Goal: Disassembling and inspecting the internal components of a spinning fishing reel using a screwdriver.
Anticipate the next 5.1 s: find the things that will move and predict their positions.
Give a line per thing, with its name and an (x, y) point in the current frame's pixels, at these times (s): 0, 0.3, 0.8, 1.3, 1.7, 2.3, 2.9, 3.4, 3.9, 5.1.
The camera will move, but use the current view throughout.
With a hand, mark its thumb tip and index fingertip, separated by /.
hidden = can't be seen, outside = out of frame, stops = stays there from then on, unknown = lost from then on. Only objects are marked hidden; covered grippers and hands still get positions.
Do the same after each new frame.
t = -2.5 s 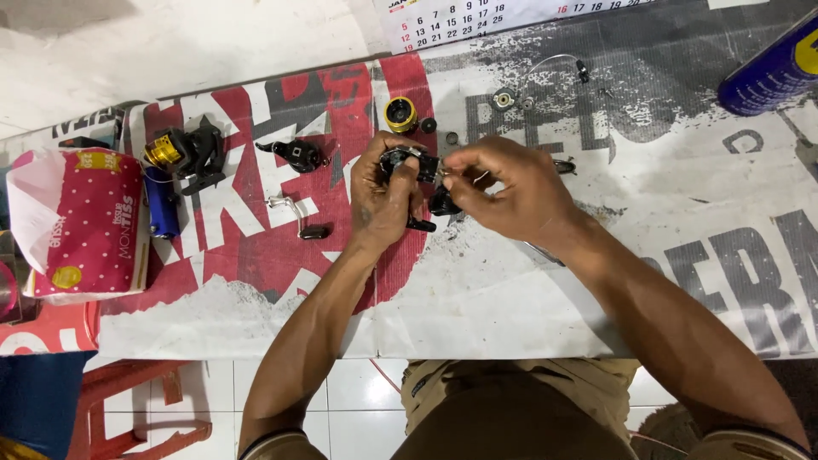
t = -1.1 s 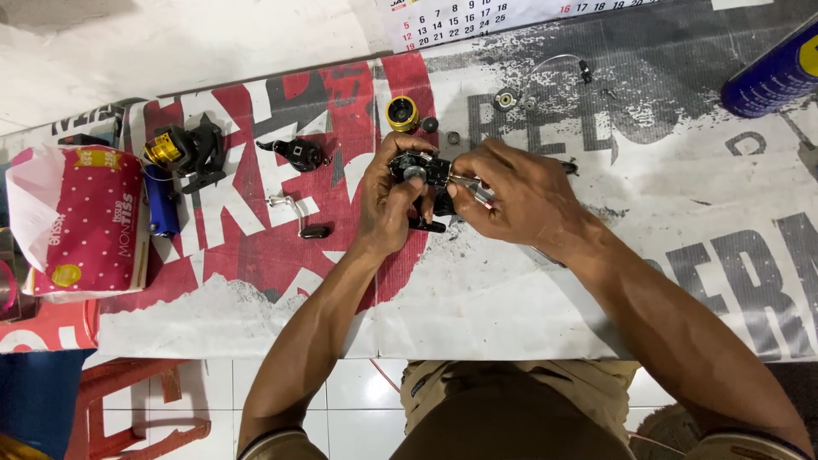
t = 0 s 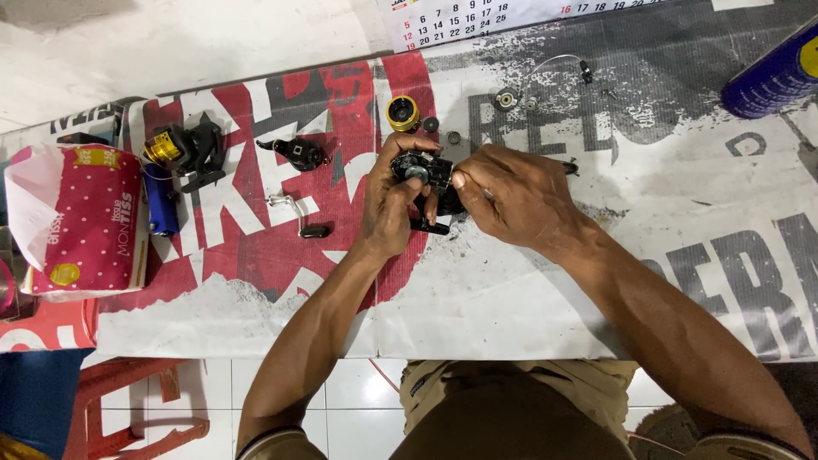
black spinning reel body with exposed gear: (422, 171) (421, 172) (438, 163) (442, 158) (442, 154) (443, 156) (440, 156) (442, 161) (441, 162) (449, 152)
left hand: (417, 178)/(435, 146) (401, 174)/(433, 141) (405, 156)/(450, 127) (428, 181)/(430, 119) (437, 180)/(428, 115) (436, 182)/(429, 113) (412, 160)/(439, 125) (409, 175)/(433, 166) (413, 158)/(449, 156) (442, 175)/(439, 117)
right hand: (462, 171)/(459, 179) (462, 170)/(461, 178) (449, 180)/(438, 170) (463, 168)/(457, 156) (461, 158)/(462, 152) (466, 158)/(465, 152) (453, 170)/(454, 150) (451, 181)/(452, 156) (449, 184)/(447, 156) (469, 155)/(464, 150)

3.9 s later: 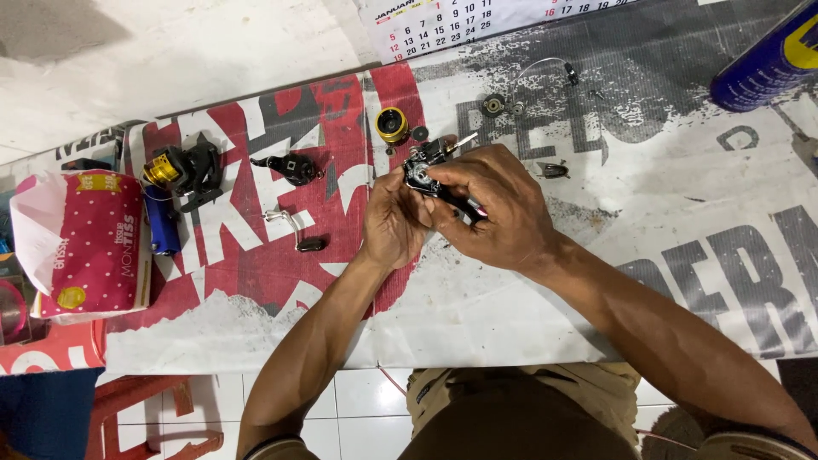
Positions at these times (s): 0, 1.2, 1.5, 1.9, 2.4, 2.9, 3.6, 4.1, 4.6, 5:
left hand: (401, 169)/(437, 165) (427, 186)/(422, 128) (422, 182)/(420, 127) (407, 173)/(427, 128) (389, 161)/(425, 129) (378, 154)/(421, 135) (383, 160)/(427, 139) (408, 187)/(421, 130) (414, 187)/(417, 131) (416, 183)/(422, 144)
right hand: (432, 194)/(428, 168) (452, 165)/(446, 160) (453, 169)/(449, 162) (445, 172)/(443, 159) (464, 164)/(458, 148) (442, 182)/(446, 170) (455, 169)/(455, 186) (458, 172)/(453, 180) (455, 172)/(453, 186) (454, 175)/(448, 175)

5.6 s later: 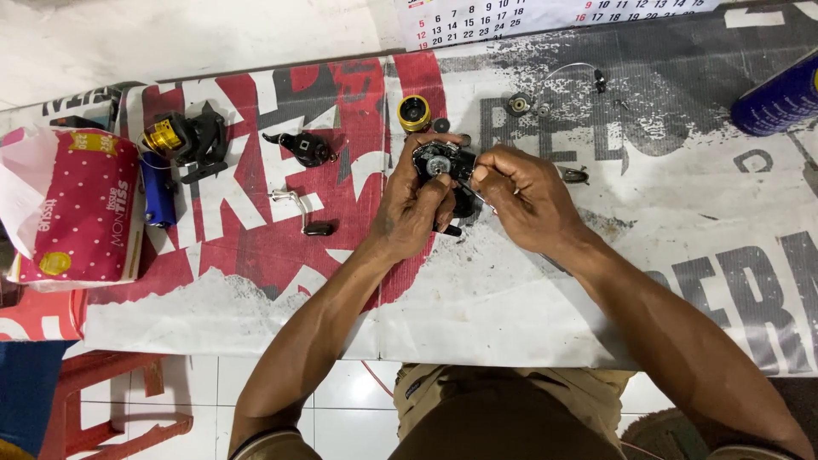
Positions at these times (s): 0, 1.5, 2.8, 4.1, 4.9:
left hand: (445, 177)/(458, 138) (426, 171)/(453, 140) (424, 168)/(452, 139) (423, 166)/(451, 138) (418, 165)/(452, 137)
right hand: (480, 165)/(476, 189) (484, 168)/(475, 179) (487, 167)/(477, 173) (485, 163)/(475, 167) (475, 170)/(468, 168)

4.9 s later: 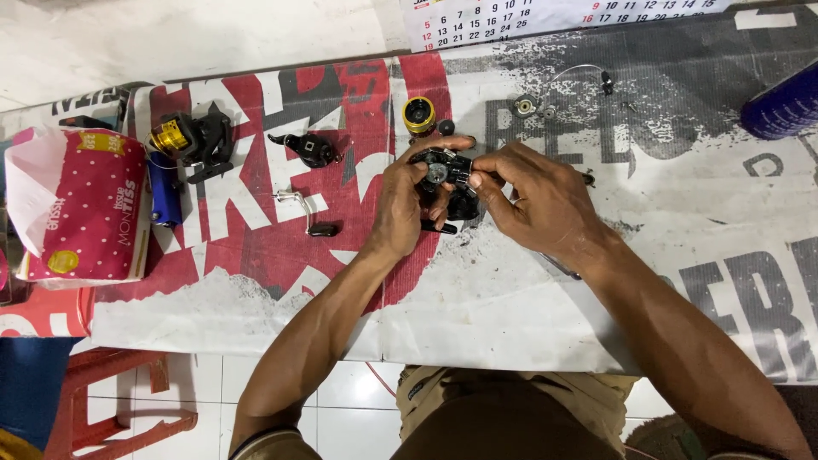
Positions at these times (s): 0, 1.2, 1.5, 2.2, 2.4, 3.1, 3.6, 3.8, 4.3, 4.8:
left hand: (423, 167)/(458, 139) (426, 169)/(465, 140) (424, 165)/(469, 147) (424, 166)/(463, 136) (427, 164)/(466, 148) (429, 176)/(460, 129) (431, 179)/(464, 128) (427, 173)/(465, 127) (426, 155)/(468, 169) (420, 162)/(467, 144)

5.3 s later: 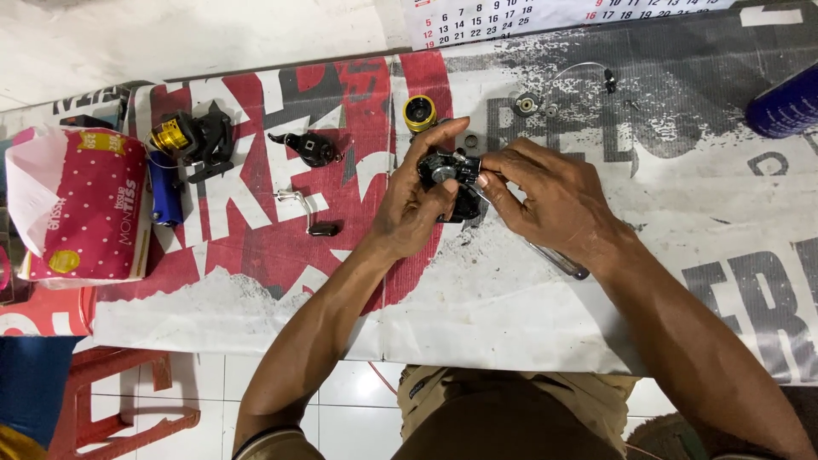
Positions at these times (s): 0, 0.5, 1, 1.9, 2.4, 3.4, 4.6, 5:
left hand: (452, 186)/(462, 119) (438, 196)/(446, 148) (435, 187)/(441, 157) (444, 182)/(449, 123) (447, 178)/(462, 126) (441, 172)/(461, 147) (441, 175)/(461, 149) (435, 176)/(460, 151)
right hand: (487, 173)/(478, 168) (479, 183)/(464, 178) (475, 184)/(463, 180) (496, 165)/(490, 159) (500, 165)/(494, 178) (485, 171)/(482, 185) (479, 180)/(476, 200) (482, 181)/(484, 184)

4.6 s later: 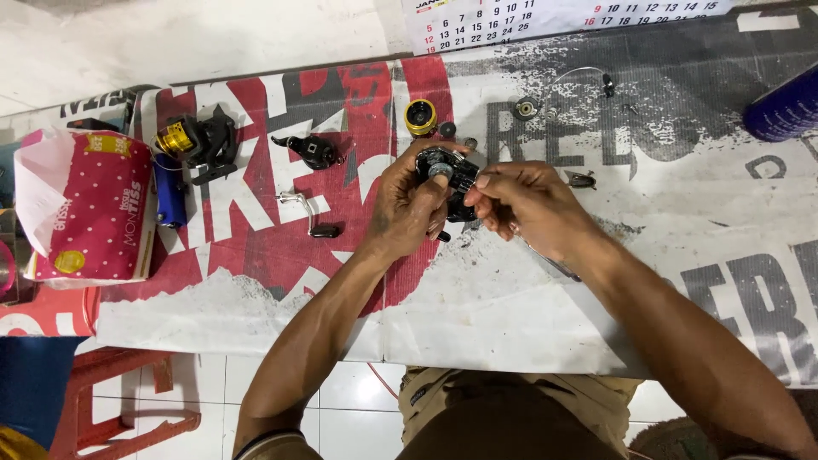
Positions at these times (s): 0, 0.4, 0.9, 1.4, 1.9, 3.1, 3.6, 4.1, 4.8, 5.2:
left hand: (442, 176)/(462, 150) (435, 177)/(460, 152) (439, 176)/(463, 151) (439, 179)/(461, 154) (439, 175)/(461, 149) (441, 177)/(463, 151) (443, 178)/(465, 151) (429, 170)/(456, 145) (433, 176)/(462, 146) (424, 170)/(458, 144)
right hand: (479, 181)/(476, 201) (482, 182)/(483, 185) (482, 180)/(484, 208) (487, 190)/(483, 218) (486, 173)/(473, 198) (486, 182)/(483, 195) (481, 180)/(481, 206) (484, 180)/(479, 193) (484, 180)/(479, 204) (486, 182)/(482, 203)

